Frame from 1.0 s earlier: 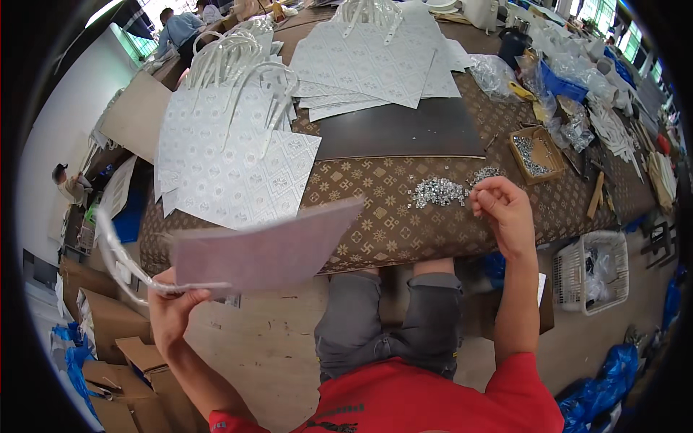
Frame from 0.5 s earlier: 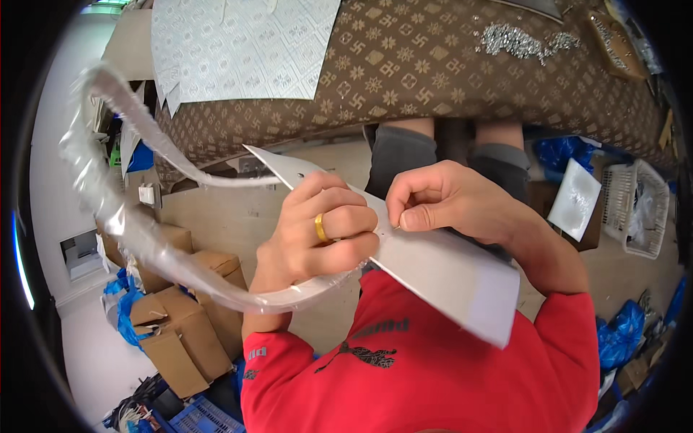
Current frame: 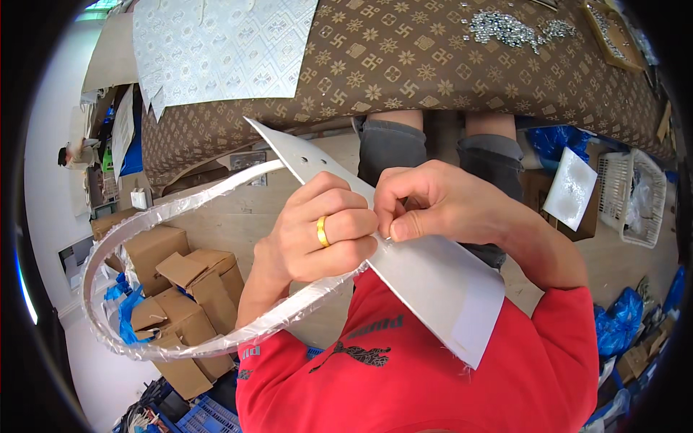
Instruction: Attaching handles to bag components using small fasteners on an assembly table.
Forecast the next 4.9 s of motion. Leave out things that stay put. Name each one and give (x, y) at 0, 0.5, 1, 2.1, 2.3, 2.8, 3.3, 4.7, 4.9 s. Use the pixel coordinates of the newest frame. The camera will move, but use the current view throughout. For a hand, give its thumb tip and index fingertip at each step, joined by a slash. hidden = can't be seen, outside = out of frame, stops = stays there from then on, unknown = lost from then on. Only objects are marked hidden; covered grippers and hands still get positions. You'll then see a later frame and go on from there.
white patterned bag panel with loop handle: (403, 254) (417, 196) (405, 185) (429, 245) (430, 254) (423, 270) (426, 240) (341, 124) (342, 122)
small metal fastener: hidden hidden hidden (520, 94) (443, 206) (423, 246) hidden hidden hidden
left hand: (372, 251)/(366, 240) (390, 191)/(392, 173) (408, 161)/(397, 148) (393, 232)/(397, 219) (407, 234)/(404, 229) (402, 258)/(404, 251) (376, 242)/(371, 240) (324, 170)/(301, 151) (331, 169)/(309, 156)
right hand: (391, 245)/(391, 231) (535, 50)/(538, 40) (565, 37)/(570, 38) (533, 92)/(522, 82) (450, 198)/(444, 193) (422, 255)/(424, 238) (449, 99)/(451, 76) (346, 162)/(343, 153) (346, 157)/(344, 144)

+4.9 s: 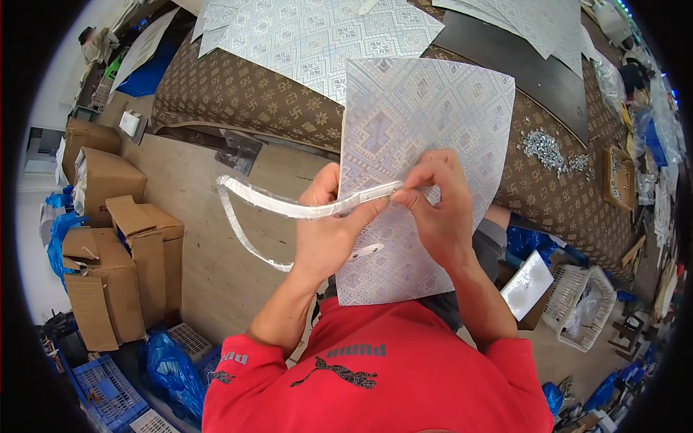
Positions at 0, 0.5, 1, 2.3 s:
white patterned bag panel with loop handle: (414, 168) (412, 165) (408, 169) (440, 164)
left hand: (385, 202)/(369, 181) (360, 192)/(345, 161) (359, 183)/(343, 154) (393, 202)/(385, 187)
right hand: (398, 197)/(408, 187) (495, 160)/(506, 154) (548, 155)/(550, 154) (395, 196)/(407, 183)

